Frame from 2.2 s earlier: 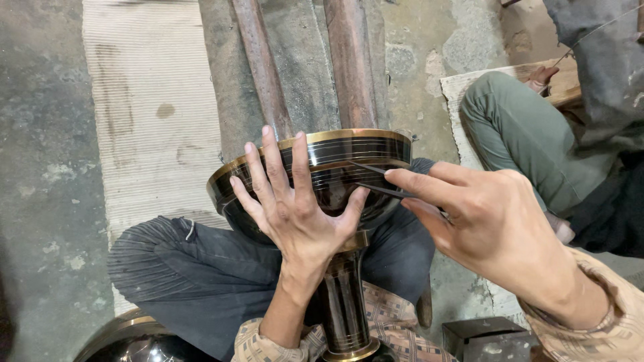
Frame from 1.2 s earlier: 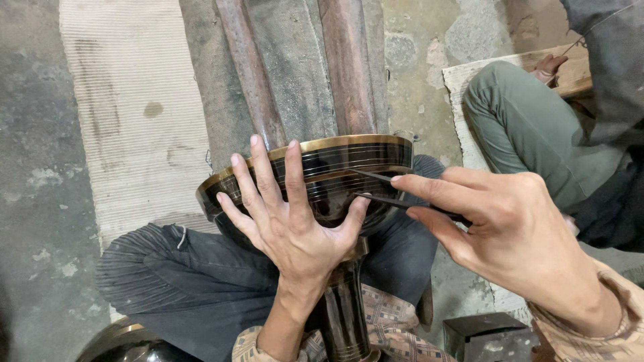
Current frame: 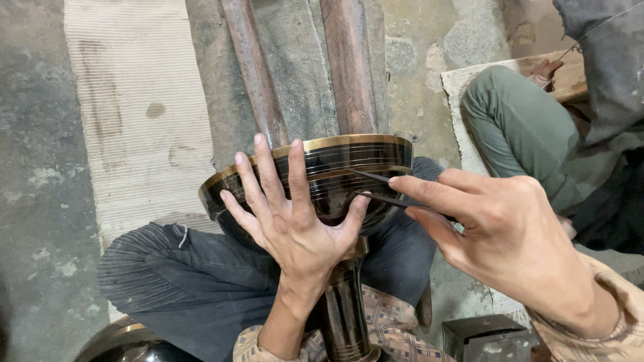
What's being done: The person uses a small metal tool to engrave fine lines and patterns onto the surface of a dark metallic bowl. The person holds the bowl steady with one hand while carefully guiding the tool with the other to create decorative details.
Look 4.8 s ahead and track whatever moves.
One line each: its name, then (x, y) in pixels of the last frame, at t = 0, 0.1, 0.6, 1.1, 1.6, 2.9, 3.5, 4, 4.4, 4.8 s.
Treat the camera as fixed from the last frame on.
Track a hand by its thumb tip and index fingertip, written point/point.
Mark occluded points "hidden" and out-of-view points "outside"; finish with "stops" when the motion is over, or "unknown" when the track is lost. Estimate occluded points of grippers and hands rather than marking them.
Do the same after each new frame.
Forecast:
black and brass pedestal bowl: (316, 195) (316, 196) (316, 195) (318, 199) (303, 204) (309, 197) (316, 192) stops
metal divider compass tool: (396, 195) (396, 196) (395, 194) (359, 195) (328, 203) (366, 205) (362, 203) hidden hidden hidden
right hand: (414, 219)/(394, 179) (414, 219)/(394, 179) (410, 219)/(391, 178) (427, 229)/(383, 183) (365, 241)/(347, 201) (416, 235)/(367, 211) (420, 244)/(372, 187) (405, 181)/(386, 172) (398, 174)/(396, 173) (386, 176)/(394, 180)

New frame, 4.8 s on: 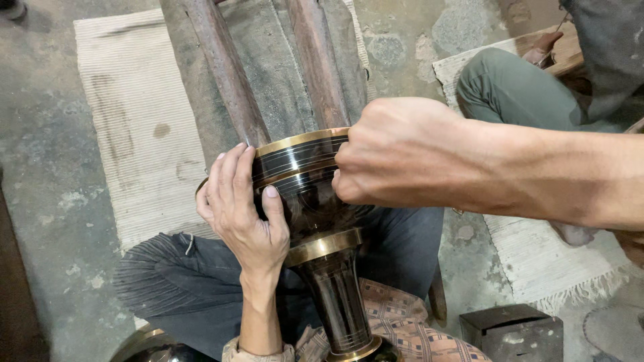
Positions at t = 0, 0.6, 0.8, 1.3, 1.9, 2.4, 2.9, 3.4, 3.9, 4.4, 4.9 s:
metal divider compass tool: hidden (414, 124) (407, 128) (384, 136) (402, 188) (395, 187) stops
left hand: (272, 185)/(250, 147) (280, 185)/(255, 150) (276, 191)/(249, 158) (237, 215)/(205, 184) (359, 186)/(298, 137) stops
right hand: (366, 169)/(374, 172) (399, 137)/(400, 132) (392, 140)/(393, 136) (367, 148)/(377, 121) (406, 207)/(402, 167) (404, 208)/(389, 162) stops

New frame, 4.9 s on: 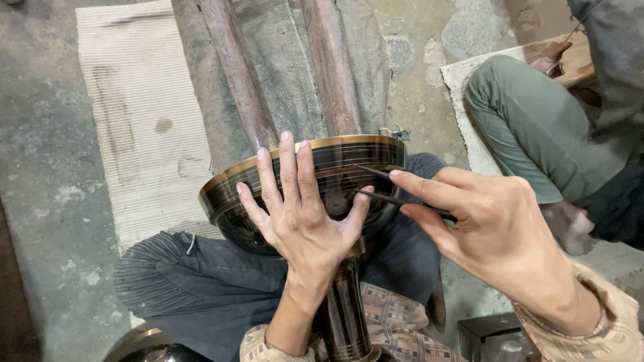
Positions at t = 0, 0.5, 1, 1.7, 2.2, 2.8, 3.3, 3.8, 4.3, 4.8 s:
black and brass pedestal bowl: (313, 195) (308, 194) (295, 200) (298, 200) (305, 197) (311, 193) (313, 189) (311, 188) (312, 190) (307, 190)
metal divider compass tool: (399, 193) (348, 185) (324, 197) (355, 204) (365, 206) (364, 204) hidden hidden hidden (408, 149)
left hand: (364, 191)/(305, 140) (333, 195)/(292, 143) (290, 181)/(277, 143) (288, 181)/(274, 145) (291, 180)/(277, 143) (290, 182)/(276, 144) (288, 181)/(274, 141) (286, 180)/(272, 140) (286, 180)/(272, 141) (278, 182)/(272, 146)
right hand: (407, 214)/(393, 170) (411, 218)/(369, 172) (367, 235)/(341, 191) (388, 240)/(345, 199) (412, 236)/(364, 209) (418, 230)/(370, 185) (399, 182)/(364, 163) (390, 169)/(372, 159) (395, 175)/(362, 162) (387, 171)/(397, 158)

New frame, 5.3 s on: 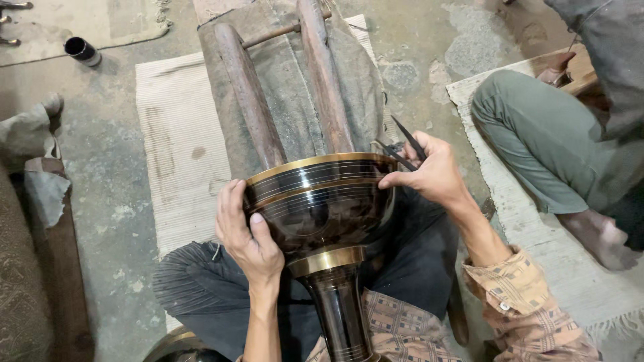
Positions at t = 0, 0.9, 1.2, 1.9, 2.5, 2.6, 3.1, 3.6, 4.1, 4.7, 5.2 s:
black and brass pedestal bowl: (317, 207) (319, 203) (321, 201) (320, 203) (315, 201) (311, 201) (303, 205) (307, 204) (308, 202) (312, 198) (316, 199)
metal divider compass tool: (404, 148) (403, 197) (403, 198) (400, 200) (348, 201) (342, 202) (334, 203) (340, 206) (363, 210) (366, 212) hidden
left hand: (257, 213)/(241, 183) (369, 207)/(326, 154) (364, 203)/(327, 154) (364, 205)/(328, 154) (302, 196)/(309, 159) (297, 196)/(307, 161) (292, 195)/(306, 164) (291, 191)/(306, 163) stops
right hand: (383, 181)/(413, 163) (407, 221)/(408, 183) (410, 219)/(403, 183) (408, 220)/(398, 186) (399, 221)/(362, 190) (385, 223)/(357, 193) (368, 228)/(352, 201) (388, 233)/(351, 193) (398, 240)/(367, 211) (379, 240)/(375, 198) (410, 200)/(372, 179)

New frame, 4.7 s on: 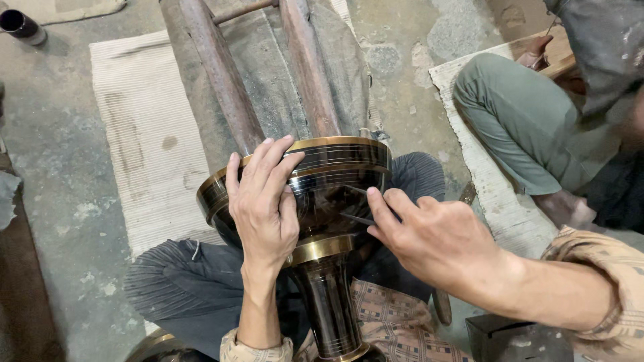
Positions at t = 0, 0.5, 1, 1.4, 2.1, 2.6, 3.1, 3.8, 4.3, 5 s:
metal divider compass tool: (361, 206) hidden hidden hidden (397, 136) (392, 144) (389, 180) (381, 184) (380, 186) (373, 186)
left hand: (283, 187)/(298, 153) (284, 185)/(299, 154) (283, 184)/(299, 154) (291, 193)/(290, 160) (314, 296)/(262, 263) (336, 272)/(265, 251) (355, 193)/(285, 143) (350, 195)/(283, 146) stops
right hand: (376, 235)/(370, 191) (407, 192)/(367, 171) (392, 177)/(367, 167) (400, 194)/(377, 164) (379, 154)/(385, 145) (371, 170)/(383, 131) (394, 205)/(392, 163) (390, 206)/(378, 167) (389, 208)/(373, 170) (386, 206)/(369, 167)

